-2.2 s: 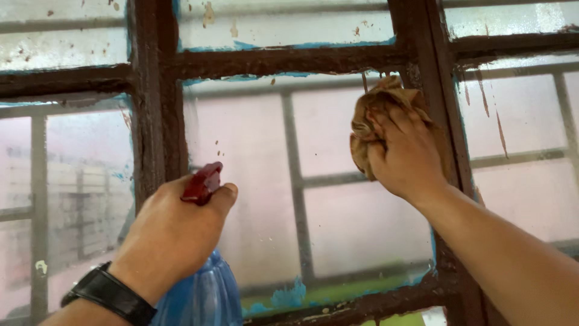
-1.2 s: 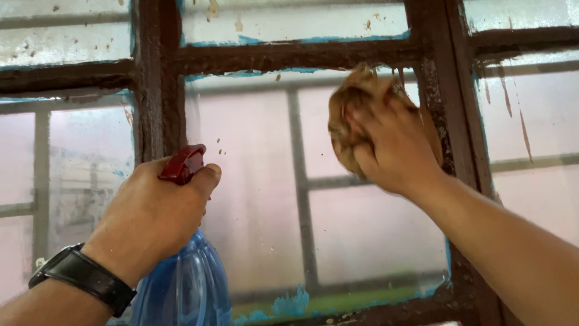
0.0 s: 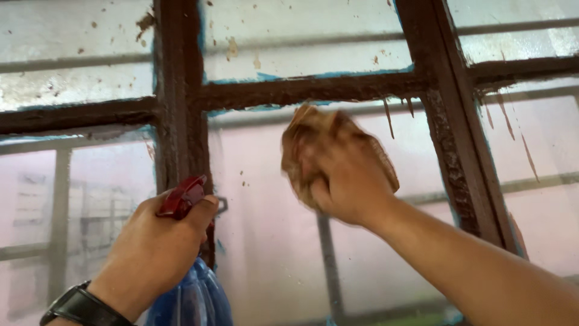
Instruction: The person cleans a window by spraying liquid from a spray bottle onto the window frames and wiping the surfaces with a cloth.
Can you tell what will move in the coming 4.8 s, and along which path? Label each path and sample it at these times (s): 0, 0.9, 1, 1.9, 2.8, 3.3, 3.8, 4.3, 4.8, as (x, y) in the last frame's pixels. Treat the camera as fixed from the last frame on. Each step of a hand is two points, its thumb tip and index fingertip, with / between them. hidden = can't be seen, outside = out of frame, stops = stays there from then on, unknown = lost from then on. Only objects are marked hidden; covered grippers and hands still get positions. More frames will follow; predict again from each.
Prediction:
blue spray bottle with red nozzle: (188, 276) (151, 286) (143, 287) (78, 316) outside outside outside outside outside
brown cloth: (333, 158) (248, 173) (251, 177) (224, 200) (267, 200) (246, 241) (227, 298) outside (322, 292)
left hand: (211, 200)/(195, 229) (178, 197)/(166, 205) (165, 210)/(160, 220) (107, 224)/(103, 231) (98, 245)/(100, 260) (122, 264)/(115, 278) (114, 308)/(118, 311) outside outside
right hand: (324, 181)/(312, 156) (241, 195)/(227, 167) (254, 194)/(234, 191) (233, 216)/(208, 189) (253, 211)/(251, 174) (237, 262)/(224, 221) (223, 322)/(205, 273) outside/(213, 322) (323, 320)/(297, 291)

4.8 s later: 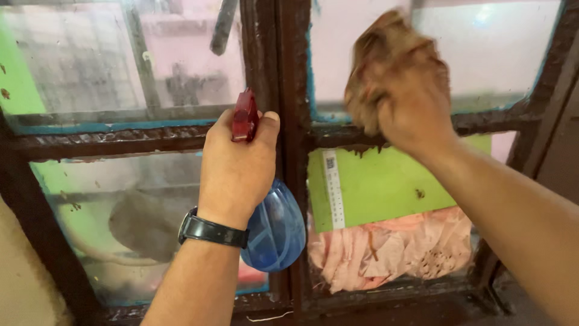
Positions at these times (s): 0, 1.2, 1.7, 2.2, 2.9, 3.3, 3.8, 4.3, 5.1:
blue spray bottle with red nozzle: (266, 199) (378, 223) (380, 216) (390, 217) (387, 216) (404, 179) (381, 151) (380, 137) (408, 116)
brown cloth: (394, 72) (492, 91) (493, 96) (498, 100) (531, 87) (526, 61) (530, 53) (549, 39) outside
left hand: (271, 115)/(263, 129) (379, 136)/(362, 143) (380, 139)/(367, 151) (393, 138)/(376, 144) (392, 140)/(375, 150) (421, 98)/(398, 110) (401, 65)/(377, 85) (403, 48)/(384, 72) (425, 23)/(402, 60)
right hand: (389, 97)/(368, 73) (482, 126)/(453, 125) (486, 122)/(490, 85) (492, 120)/(488, 84) (511, 110)/(512, 83) (503, 83)/(518, 44) (510, 79)/(527, 38) (527, 59)/(544, 20) outside

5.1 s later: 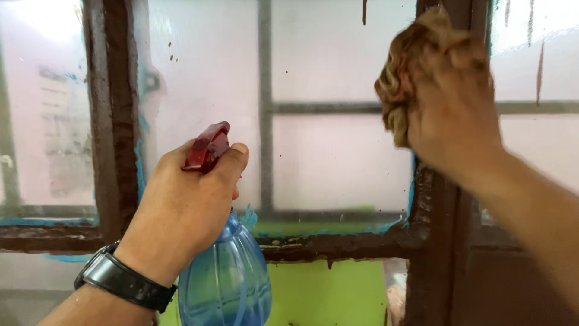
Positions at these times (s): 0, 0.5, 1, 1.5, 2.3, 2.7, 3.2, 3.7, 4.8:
blue spray bottle with red nozzle: (223, 246) (217, 202) (191, 147) (189, 145) (191, 139) (224, 88) (250, 74) (257, 62) (114, 89)
brown cloth: (431, 77) (436, 22) (428, 3) outside (404, 30) (433, 31) (443, 41) (436, 43) (428, 36)
left hand: (240, 149)/(229, 181) (243, 95)/(225, 137) (238, 34)/(211, 82) (232, 46)/(209, 76) (240, 39)/(215, 64) outside/(240, 13) outside outside outside/(100, 0)
right hand: (415, 112)/(419, 66) (404, 47)/(416, 6) (393, 24)/outside (400, 24)/outside (397, 21)/(383, 29) (429, 30)/(414, 0) (428, 39)/(420, 14) (420, 50)/(411, 23) (424, 32)/(411, 14)

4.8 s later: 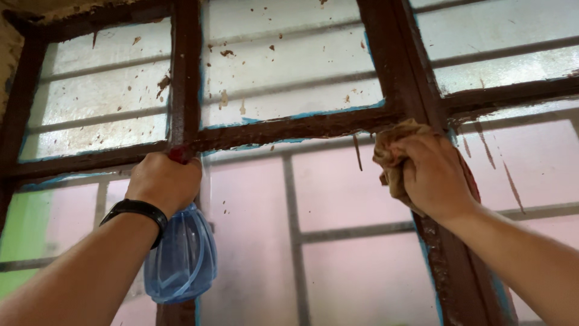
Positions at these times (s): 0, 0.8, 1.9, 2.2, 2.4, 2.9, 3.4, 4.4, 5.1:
blue spray bottle with red nozzle: (180, 235) (140, 253) (170, 249) (212, 228) (245, 229) (269, 232) (254, 227) (235, 222) (208, 224)
brown cloth: (414, 163) (349, 138) (329, 149) (367, 147) (387, 142) (407, 121) (396, 119) (387, 93) (352, 95)
left hand: (195, 156)/(176, 174) (161, 177)/(146, 188) (190, 173)/(178, 180) (231, 158)/(223, 167) (266, 160)/(261, 175) (297, 160)/(283, 176) (292, 160)/(277, 170) (264, 163)/(249, 180) (241, 158)/(229, 166)
right hand: (410, 161)/(396, 149) (341, 133)/(327, 121) (325, 145)/(307, 133) (363, 143)/(345, 130) (383, 138)/(366, 124) (403, 119)/(385, 107) (382, 135)/(379, 123) (380, 103)/(373, 107) (341, 107)/(329, 90)

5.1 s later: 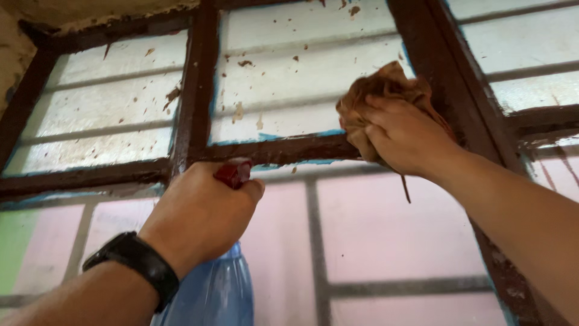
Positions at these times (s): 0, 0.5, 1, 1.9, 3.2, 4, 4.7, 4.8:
blue spray bottle with red nozzle: (208, 270) (207, 267) (173, 283) (114, 288) (45, 284) (48, 283) (33, 277) (30, 279)
brown cloth: (389, 113) (365, 137) (347, 139) (301, 121) (228, 116) (216, 118) (221, 113) (215, 131)
left hand: (257, 182)/(241, 193) (248, 180)/(230, 195) (213, 187)/(195, 226) (162, 188)/(143, 216) (94, 190)/(80, 220) (88, 201)/(83, 221) (68, 190)/(59, 218) (66, 190)/(61, 215)
right hand: (376, 127)/(361, 108) (357, 147)/(343, 134) (346, 147)/(326, 137) (273, 129)/(263, 111) (212, 112)/(219, 92) (212, 126)/(203, 108) (205, 120)/(202, 101) (206, 137)/(196, 122)

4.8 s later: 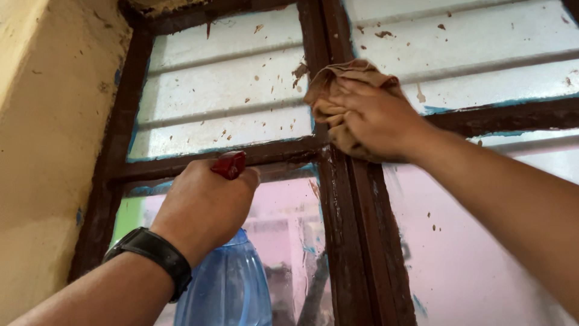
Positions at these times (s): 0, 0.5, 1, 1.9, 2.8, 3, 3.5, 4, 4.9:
blue spray bottle with red nozzle: (224, 261) (221, 267) (247, 266) (366, 274) (454, 281) (483, 286) (515, 287) (513, 301) (513, 297)
brown cloth: (355, 109) (384, 111) (430, 101) (511, 106) outside outside outside outside outside
left hand: (249, 168)/(232, 196) (254, 173)/(232, 210) (284, 165)/(248, 189) (403, 154)/(363, 191) (485, 162)/(437, 190) (510, 170)/(466, 210) (536, 172)/(493, 203) (524, 186)/(489, 218) (526, 189)/(494, 228)
right hand: (349, 114)/(328, 101) (379, 122)/(365, 107) (413, 102)/(397, 88) (493, 107)/(467, 89) outside/(566, 92) outside/(569, 78) outside/(569, 118) outside outside/(550, 97)

